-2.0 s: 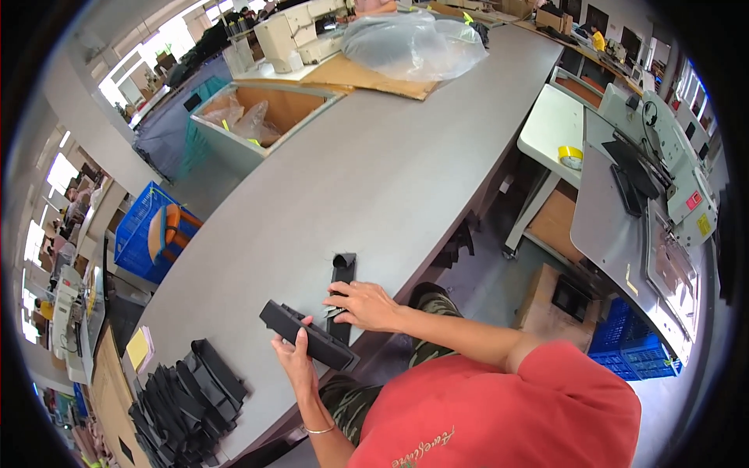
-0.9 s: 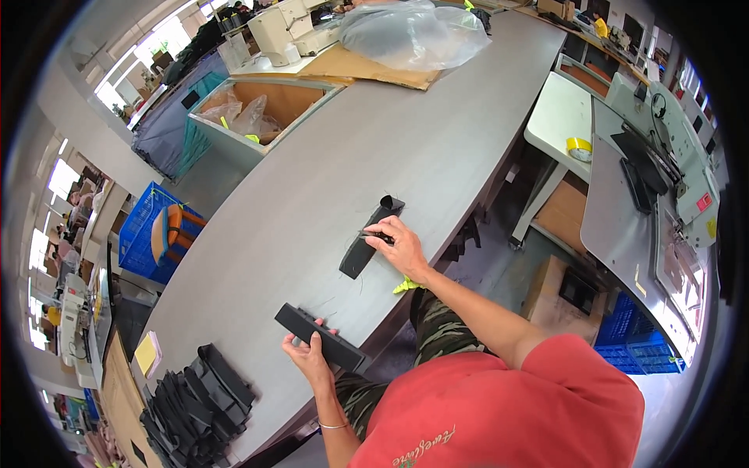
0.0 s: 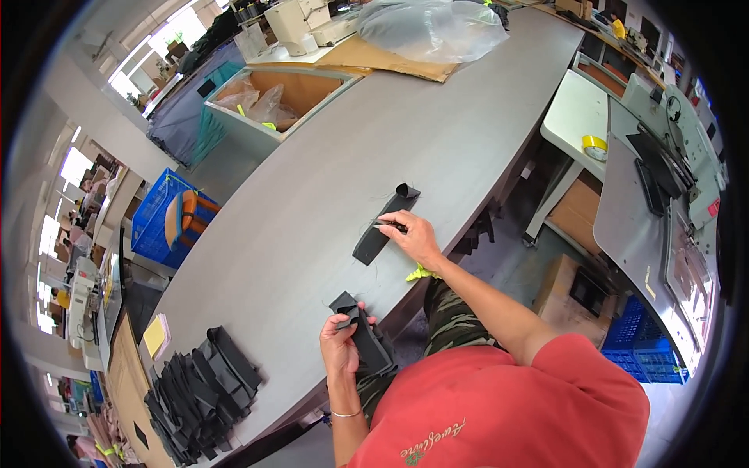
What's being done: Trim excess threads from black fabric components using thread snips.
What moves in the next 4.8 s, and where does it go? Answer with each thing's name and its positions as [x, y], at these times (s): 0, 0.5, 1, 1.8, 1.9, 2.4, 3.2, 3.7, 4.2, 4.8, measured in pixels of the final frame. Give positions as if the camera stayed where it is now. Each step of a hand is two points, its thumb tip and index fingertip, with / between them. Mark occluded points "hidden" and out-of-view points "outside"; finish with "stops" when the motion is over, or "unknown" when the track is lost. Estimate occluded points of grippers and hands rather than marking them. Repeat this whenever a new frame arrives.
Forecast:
black fabric strip: [364, 336] [351, 331] [357, 337] [361, 348] [362, 353] [341, 347] [338, 327] [338, 329] [346, 333] [333, 330]
thread snips with yellow ribbon: [391, 225] [389, 206] [351, 288] [348, 288] [348, 281] [360, 313] [363, 318] [352, 316] [356, 306] [360, 307]
left hand: [352, 324]/[342, 310] [340, 325]/[320, 295] [344, 322]/[322, 294] [351, 332]/[342, 298] [351, 333]/[349, 305] [319, 326]/[336, 327] [338, 324]/[322, 303] [349, 329]/[316, 299] [341, 335]/[326, 306] [342, 328]/[317, 307]
right hand: [380, 228]/[381, 220] [384, 217]/[381, 205] [354, 290]/[342, 280] [348, 285]/[341, 281] [350, 280]/[344, 275] [364, 313]/[352, 308] [364, 318]/[356, 315] [355, 315]/[349, 311] [357, 308]/[352, 304] [359, 309]/[356, 306]

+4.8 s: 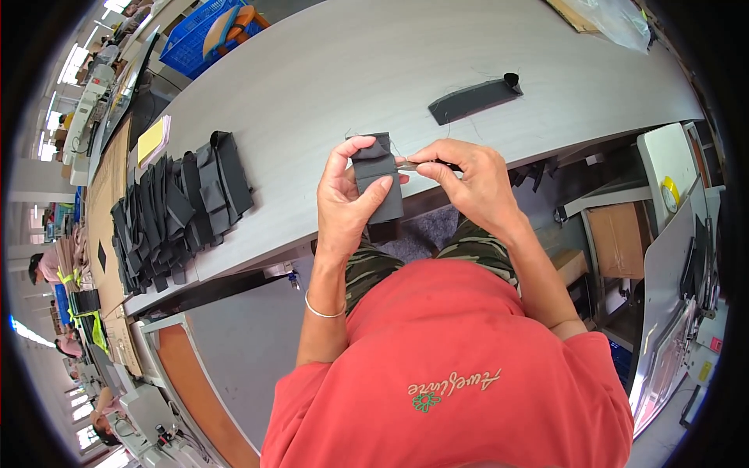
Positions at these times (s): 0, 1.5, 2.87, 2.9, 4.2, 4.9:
black fabric strip: [377, 175] [405, 170] [405, 180] [405, 180] [383, 183] [379, 187]
thread snips with yellow ribbon: [423, 165] [448, 164] [425, 145] [426, 144] [431, 157] [427, 154]
left hand: [390, 178]/[371, 141] [387, 151]/[401, 162] [388, 164]/[398, 183] [389, 164]/[399, 182] [364, 158]/[384, 173] [355, 158]/[375, 167]
right hand: [422, 166]/[418, 161] [437, 158]/[429, 150] [431, 145]/[421, 136] [430, 145]/[420, 136] [441, 154]/[429, 145] [432, 154]/[424, 141]

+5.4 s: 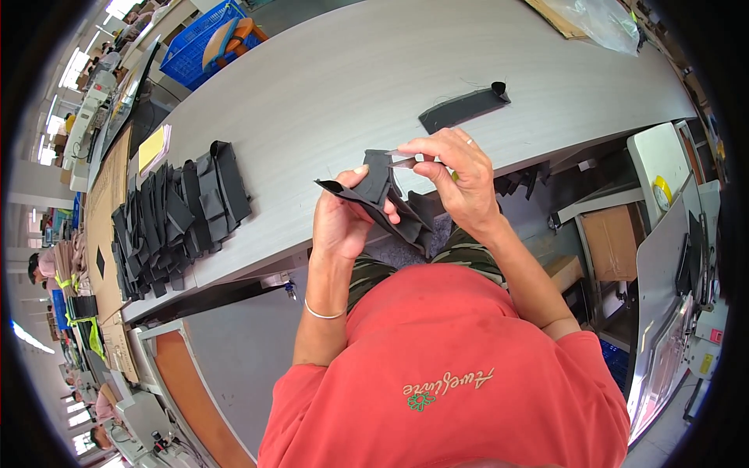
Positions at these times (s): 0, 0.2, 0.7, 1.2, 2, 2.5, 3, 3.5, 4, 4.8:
black fabric strip: [376, 194] [377, 195] [371, 176] [371, 176] [372, 175] [369, 162] [373, 169] [381, 173] stops
thread snips with yellow ribbon: [413, 159] [410, 160] [433, 156] [404, 187] [405, 180] [407, 191] [411, 194] [407, 170] [401, 172] [428, 145]
left hand: [354, 167]/[373, 178] [354, 167]/[374, 178] [370, 184]/[362, 180] [375, 182]/[365, 181] [369, 185]/[364, 184] [365, 175]/[349, 165] [379, 181]/[377, 166] [388, 190]/[387, 173] [393, 193]/[392, 181] [391, 197]/[392, 178]
right hand: [416, 163]/[407, 151] [419, 160]/[410, 150] [433, 160]/[421, 144] [411, 185]/[401, 179] [405, 182]/[398, 171] [396, 201]/[398, 192] [399, 201]/[392, 187] [409, 169]/[405, 160] [405, 175]/[397, 163] [416, 159]/[414, 139]

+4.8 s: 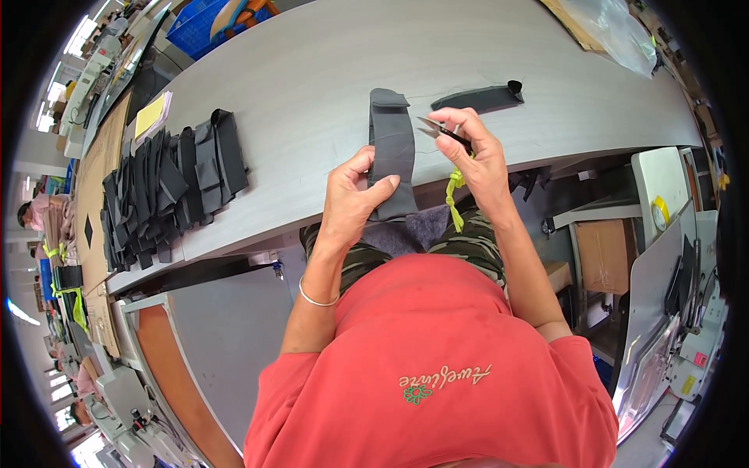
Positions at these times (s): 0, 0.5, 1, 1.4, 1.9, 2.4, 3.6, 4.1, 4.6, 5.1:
black fabric strip: [392, 154] [384, 147] [379, 146] [382, 138] [410, 133] [389, 141] [406, 161] [405, 160] [403, 156] [402, 154]
thread snips with yellow ribbon: [442, 132] [459, 137] [446, 166] [452, 154] [435, 141] [433, 153] [435, 176] [433, 169] [420, 173] [421, 172]
left hand: [397, 181]/[400, 162] [387, 178]/[391, 152] [381, 168]/[385, 141] [387, 179]/[388, 161] [376, 162]/[371, 145] [401, 138]/[385, 115] [410, 149]/[397, 128] [405, 148]/[396, 128] stops
right hand: [429, 145]/[428, 125] [429, 144]/[433, 153] [427, 168]/[428, 165] [421, 156]/[423, 124] [418, 156]/[420, 117] [412, 162]/[407, 140] [440, 174]/[439, 172] [437, 169]/[434, 165] [421, 175]/[417, 172] [424, 175]/[416, 172]

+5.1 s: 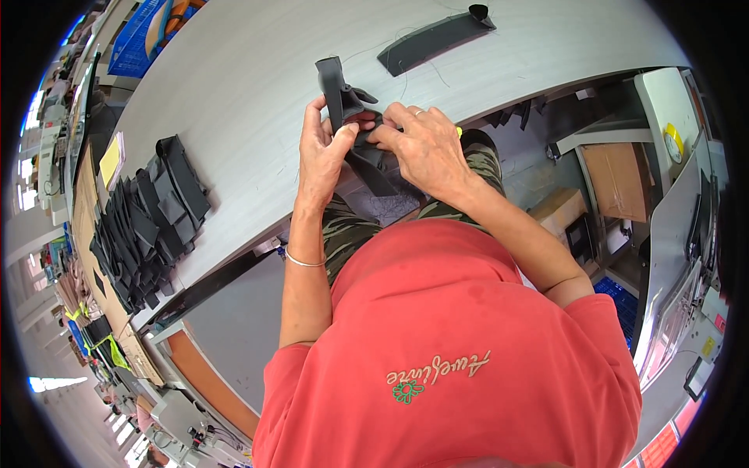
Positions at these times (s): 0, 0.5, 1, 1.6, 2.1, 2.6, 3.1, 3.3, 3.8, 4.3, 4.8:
black fabric strip: [355, 126] [354, 127] [352, 128] [349, 132] [334, 145] [300, 159] [126, 205] [108, 220] [129, 236] stops
black fabric strip: [435, 40] [435, 40] [435, 40] [435, 40] [435, 40] [435, 40] [446, 35] [436, 38] [413, 48] [396, 63] [346, 92]
thread snips with yellow ribbon: [385, 138] [382, 137] [380, 134] [426, 112] [420, 165] [434, 126] [425, 45] [412, 57] [405, 73] [454, 66] [462, 65]
left hand: [354, 124]/[340, 97] [352, 125]/[339, 98] [352, 125]/[341, 98] [346, 127]/[335, 100] [323, 137]/[305, 111] [296, 155]/[287, 131] [136, 191]/[102, 186] [109, 200]/[85, 202] [165, 170]/[149, 163] [398, 75]/[360, 50] [353, 108]/[345, 86]
right hand: [389, 140]/[379, 139] [394, 139]/[382, 135] [391, 146]/[368, 141] [430, 120]/[411, 103] [404, 178]/[409, 176] [412, 135]/[414, 141] [423, 46]/[410, 31] [419, 58]/[399, 42] [411, 80]/[393, 67] [432, 65]/[421, 59] [435, 63]/[423, 58]

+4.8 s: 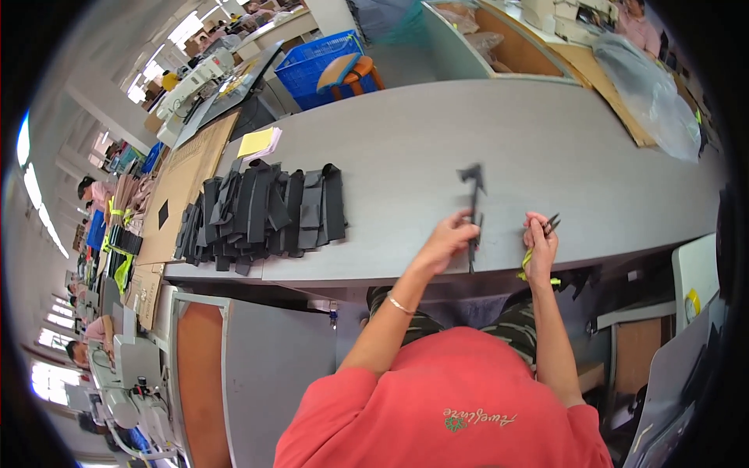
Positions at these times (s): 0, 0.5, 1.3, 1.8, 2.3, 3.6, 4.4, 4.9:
black fabric strip: [474, 216] [443, 213] [446, 218] [443, 214] [451, 215] [480, 218] [451, 201] [435, 198]
thread snips with yellow ribbon: [549, 226] [525, 232] [465, 245] [490, 245] [492, 247] [510, 249] [488, 231] [500, 237]
left hand: [474, 229]/[471, 212] [432, 223]/[450, 216] [427, 219]/[447, 217] [424, 220]/[453, 211] [426, 221]/[455, 212] [470, 246]/[472, 211] [464, 232]/[442, 196] [454, 229]/[426, 196]
right hand: [533, 219]/[527, 213] [510, 226]/[510, 210] [470, 246]/[464, 236] [490, 246]/[485, 241] [487, 247]/[487, 240] [493, 241]/[488, 224] [490, 235]/[488, 220] [498, 238]/[495, 224]

